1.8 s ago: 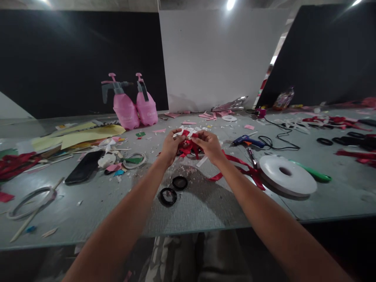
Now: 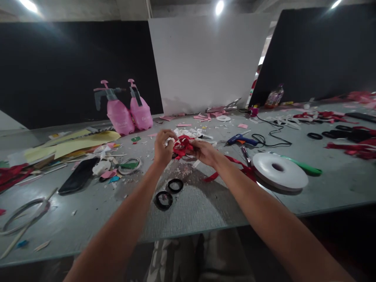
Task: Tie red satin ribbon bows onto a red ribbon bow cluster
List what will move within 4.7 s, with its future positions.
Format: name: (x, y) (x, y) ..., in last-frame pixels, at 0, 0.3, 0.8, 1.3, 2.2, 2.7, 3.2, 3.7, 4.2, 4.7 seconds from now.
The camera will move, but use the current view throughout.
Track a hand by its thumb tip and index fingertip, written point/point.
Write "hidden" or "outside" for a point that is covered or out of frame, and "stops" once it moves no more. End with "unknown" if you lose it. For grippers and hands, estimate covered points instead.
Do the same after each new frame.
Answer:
red satin ribbon: (183, 145) (185, 146) (185, 146) (181, 144) (185, 149) (189, 139) (193, 116) (199, 116) (194, 138) (191, 144)
left hand: (175, 143)/(179, 142) (184, 146)/(183, 143) (182, 141)/(179, 142) (176, 138)/(173, 140) (183, 141)/(179, 134) (165, 135)/(165, 133) (189, 111)/(189, 117) (175, 119)/(169, 122) (190, 132)/(185, 136) (187, 135)/(178, 143)
right hand: (189, 142)/(189, 143) (187, 144)/(188, 144) (189, 141)/(188, 140) (185, 141)/(184, 142) (189, 138)/(188, 135) (212, 126)/(215, 124) (196, 94)/(195, 91) (242, 105)/(243, 101) (191, 126)/(193, 137) (197, 141)/(201, 147)

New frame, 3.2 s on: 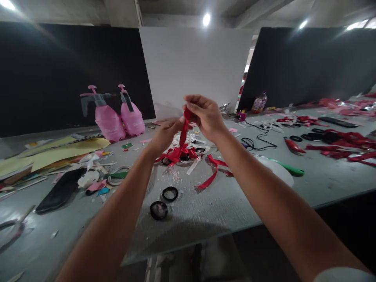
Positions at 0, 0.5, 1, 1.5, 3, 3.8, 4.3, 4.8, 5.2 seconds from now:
red satin ribbon: (186, 124) (192, 123) (188, 146) (185, 151) (182, 153) (181, 152) (177, 153) (181, 155) (183, 152)
left hand: (182, 119)/(182, 125) (168, 127)/(162, 129) (184, 140)/(179, 144) (180, 142)/(172, 151) (180, 146)/(179, 144) (176, 145)/(174, 147) (170, 142)/(172, 145) (182, 159)/(179, 141) (180, 147)/(177, 144)
right hand: (189, 103)/(188, 100) (231, 113)/(233, 109) (185, 135)/(186, 145) (191, 148)/(195, 154) (187, 147)/(185, 145) (193, 142)/(193, 143) (187, 147)/(186, 148) (183, 152)/(182, 153) (191, 144)/(190, 146)

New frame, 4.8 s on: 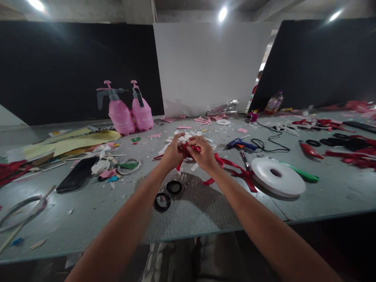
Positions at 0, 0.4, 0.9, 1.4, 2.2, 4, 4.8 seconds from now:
left hand: (187, 153)/(185, 135) (186, 141)/(184, 138) (180, 137)/(181, 140) (189, 150)/(186, 135) (186, 150)/(188, 137) (185, 141)/(183, 142) (188, 142)/(188, 143)
right hand: (189, 146)/(188, 146) (197, 138)/(196, 140) (202, 136)/(201, 139) (189, 145)/(188, 146) (189, 147)/(189, 152) (193, 141)/(189, 148) (192, 143)/(194, 142)

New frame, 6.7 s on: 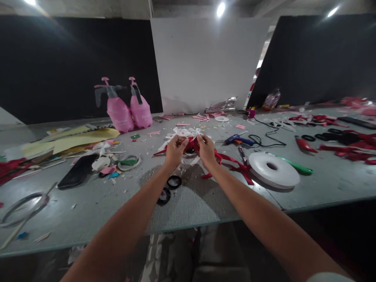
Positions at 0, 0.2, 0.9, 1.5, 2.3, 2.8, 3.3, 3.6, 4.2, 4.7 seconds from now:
red satin ribbon: (192, 143) (188, 143) (184, 141) (185, 141) stops
left hand: (188, 140)/(185, 143) (187, 139)/(183, 143) (184, 137)/(180, 140) (182, 140)/(179, 135) (184, 137)/(182, 138) (187, 138)/(185, 140) (186, 138)/(186, 140) (187, 138)/(185, 141) (191, 141)/(190, 136) (190, 141)/(187, 136)
right hand: (199, 135)/(197, 140) (191, 138)/(192, 144) (188, 140)/(187, 143) (188, 140)/(190, 144) (190, 139)/(189, 140) stops

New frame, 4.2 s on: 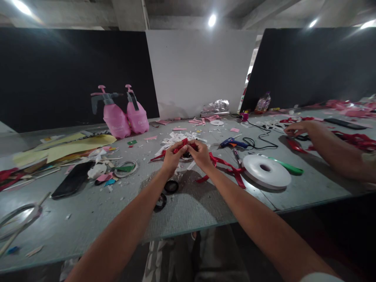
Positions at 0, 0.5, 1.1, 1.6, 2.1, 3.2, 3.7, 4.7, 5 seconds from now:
red satin ribbon: (184, 144) (183, 146) (185, 149) (185, 149) (185, 147) (184, 149) (182, 148) (176, 151) (179, 150)
left hand: (187, 148)/(186, 143) (186, 147)/(183, 142) (188, 149)/(187, 148) (185, 147)/(184, 149) (185, 147)/(184, 149) (183, 144)/(185, 148) (181, 144)/(182, 146) (176, 142)/(178, 144) (181, 143)/(182, 145)
right hand: (186, 147)/(186, 148) (187, 146)/(184, 147) (188, 144)/(188, 143) (187, 148)/(187, 139) (187, 147)/(187, 140) (189, 150)/(186, 142) (186, 149)/(186, 144) (179, 156)/(175, 145) (177, 155)/(175, 146)

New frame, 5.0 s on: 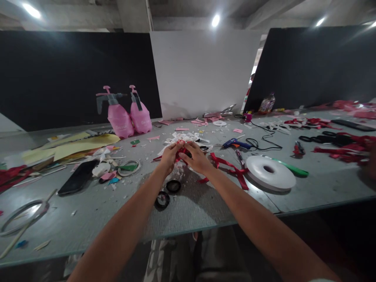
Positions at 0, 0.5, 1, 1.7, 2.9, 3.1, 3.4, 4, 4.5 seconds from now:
red satin ribbon: (182, 149) (187, 146) (191, 139) (201, 163) (205, 189) (203, 192) (206, 192) (207, 193) (204, 190)
left hand: (184, 142)/(186, 144) (185, 143)/(187, 143) (192, 148)/(190, 135) (196, 176)/(183, 147) (199, 205)/(191, 168) (196, 207)/(186, 168) (194, 205)/(190, 179) (208, 198)/(203, 196) (206, 188)/(201, 194)
right hand: (180, 154)/(179, 145) (184, 149)/(182, 141) (194, 139)/(192, 135) (210, 165)/(206, 160) (228, 211)/(212, 164) (220, 223)/(204, 168) (216, 221)/(208, 169) (216, 224)/(206, 181) (210, 196)/(207, 194)

